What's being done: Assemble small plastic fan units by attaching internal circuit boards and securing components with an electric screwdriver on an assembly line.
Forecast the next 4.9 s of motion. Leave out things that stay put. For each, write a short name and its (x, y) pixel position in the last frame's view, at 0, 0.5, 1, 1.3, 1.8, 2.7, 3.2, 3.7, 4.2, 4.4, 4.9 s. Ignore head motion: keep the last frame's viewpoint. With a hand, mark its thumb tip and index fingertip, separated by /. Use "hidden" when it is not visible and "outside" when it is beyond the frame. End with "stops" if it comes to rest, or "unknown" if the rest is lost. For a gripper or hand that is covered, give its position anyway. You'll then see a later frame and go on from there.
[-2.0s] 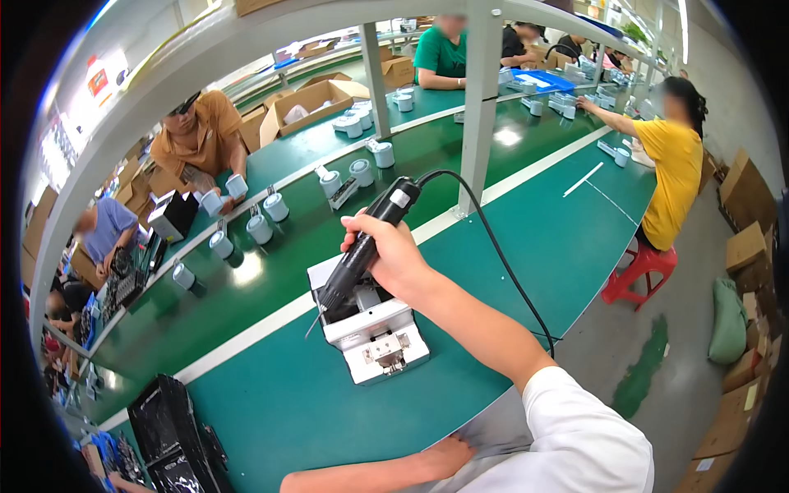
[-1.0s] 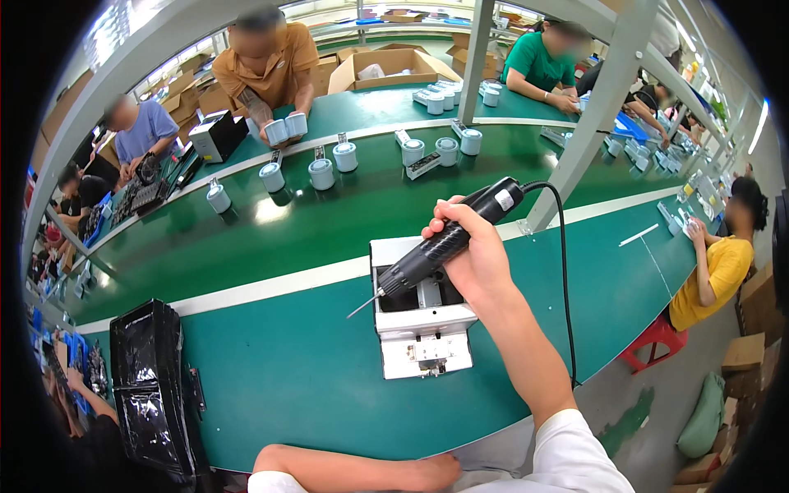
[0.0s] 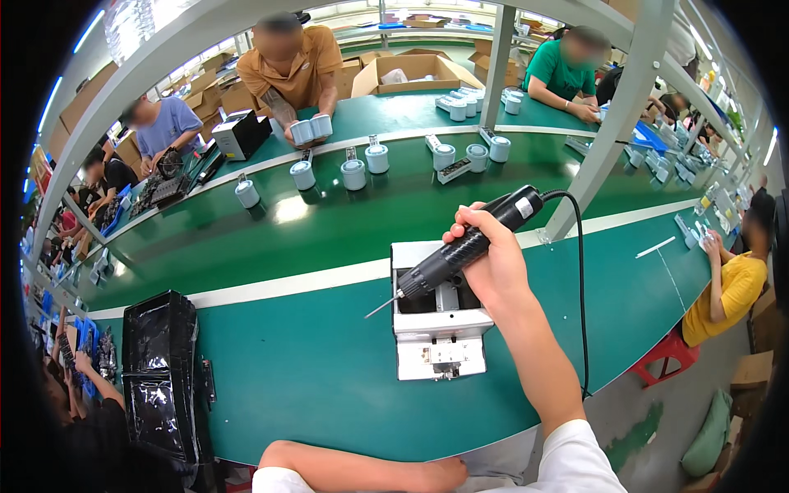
right hand: (467, 209)/(474, 213) (465, 210)/(470, 212) (469, 209)/(474, 210) (470, 208)/(475, 207) (471, 206)/(475, 207) (473, 204)/(475, 200) (473, 206)/(475, 205) (472, 204)/(475, 205) (470, 206)/(475, 207) (476, 201)/(484, 206) (488, 193)/(485, 205)

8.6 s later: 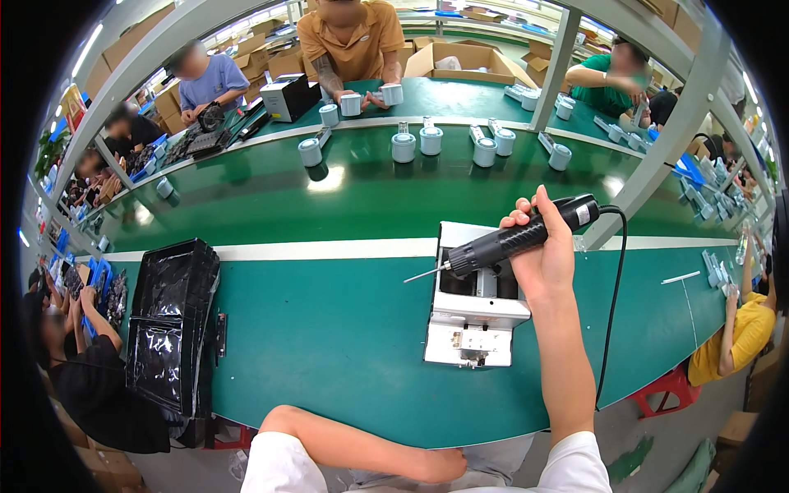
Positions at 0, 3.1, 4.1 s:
right hand: (545, 190)/(539, 201) (542, 190)/(541, 202) (562, 186)/(544, 203)

